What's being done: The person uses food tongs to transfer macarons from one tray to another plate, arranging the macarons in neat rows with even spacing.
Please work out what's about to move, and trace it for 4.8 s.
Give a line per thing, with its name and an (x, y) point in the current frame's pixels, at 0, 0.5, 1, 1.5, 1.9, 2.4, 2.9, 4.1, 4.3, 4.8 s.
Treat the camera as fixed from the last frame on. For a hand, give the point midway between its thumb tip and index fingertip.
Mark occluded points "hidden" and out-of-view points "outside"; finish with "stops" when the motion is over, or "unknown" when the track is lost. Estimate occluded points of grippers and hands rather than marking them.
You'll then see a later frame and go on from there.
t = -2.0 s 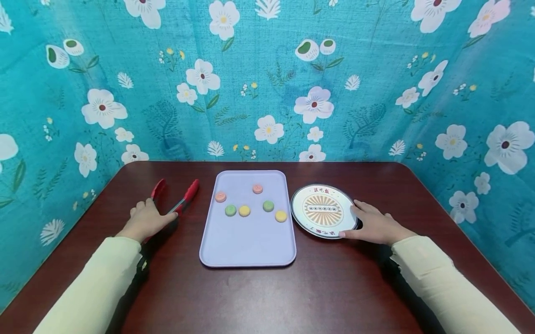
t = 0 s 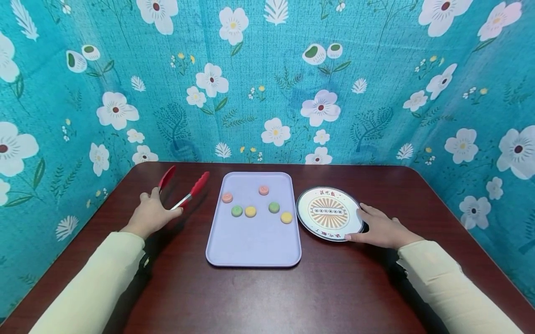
red-tipped metal food tongs: (171, 196) (174, 191) (176, 189) (178, 190) (181, 192) (184, 196) (188, 202) (192, 209) (193, 210) (196, 213)
left hand: (172, 202) (172, 198) (176, 196) (176, 196) (177, 199) (180, 202) (183, 209) (187, 214) (189, 215) (191, 219)

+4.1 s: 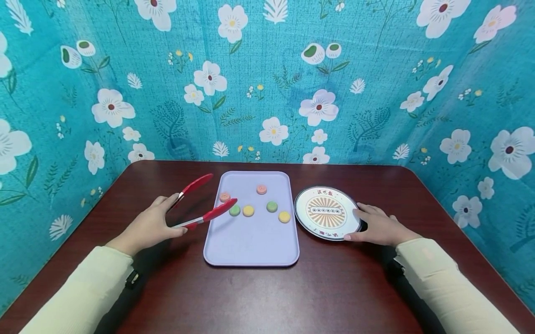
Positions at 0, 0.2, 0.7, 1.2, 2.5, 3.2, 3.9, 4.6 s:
red-tipped metal food tongs: (190, 208) (191, 209) (194, 213) (195, 216) (201, 221) stops
left hand: (185, 213) (186, 215) (189, 219) (190, 222) (197, 228) stops

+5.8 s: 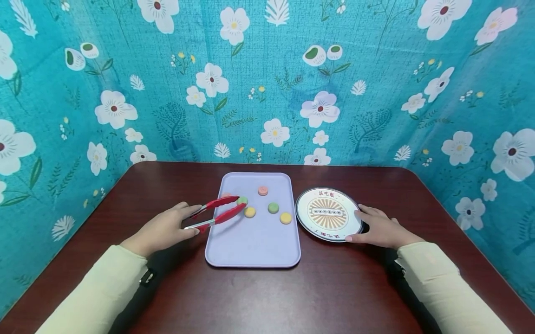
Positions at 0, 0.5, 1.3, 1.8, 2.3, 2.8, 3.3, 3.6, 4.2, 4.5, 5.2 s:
red-tipped metal food tongs: (209, 214) (217, 208) (231, 203) (240, 199) (250, 196) (258, 196) (268, 195) (275, 195) (284, 195) (287, 194) (296, 194)
green macaron: (242, 200) (251, 195) (264, 191) (274, 187) (283, 187) (291, 187) (301, 187) (307, 189) (315, 189) (318, 189) (326, 189)
left hand: (203, 222) (212, 216) (227, 210) (237, 205) (247, 203) (256, 203) (265, 201) (273, 200) (283, 199) (286, 197) (295, 197)

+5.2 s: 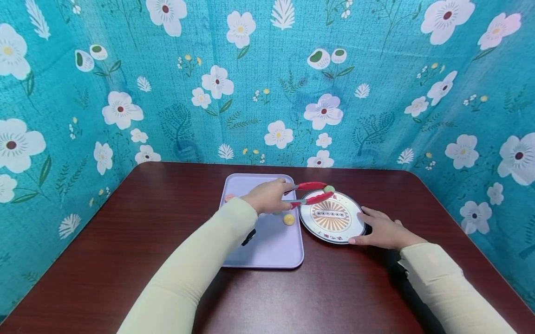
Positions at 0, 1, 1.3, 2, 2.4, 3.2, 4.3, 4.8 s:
red-tipped metal food tongs: (300, 195) (310, 198) (310, 200) (309, 201) (309, 201) (309, 201) (310, 201) (311, 195)
green macaron: (329, 190) (337, 196) (336, 198) stops
left hand: (299, 198) (308, 200) (309, 202) (308, 203) (309, 203) (309, 204) (309, 203) (311, 197)

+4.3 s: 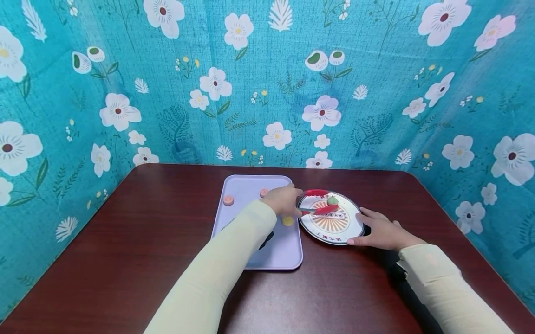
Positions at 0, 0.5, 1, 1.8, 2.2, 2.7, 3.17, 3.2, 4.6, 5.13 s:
red-tipped metal food tongs: (308, 202) (309, 197) (308, 192) (304, 186) (299, 185) (292, 185) (283, 188) (282, 189) (260, 199) (252, 201)
left hand: (307, 204) (309, 198) (307, 195) (303, 189) (298, 188) (289, 188) (281, 192) (280, 193) (257, 204) (248, 206)

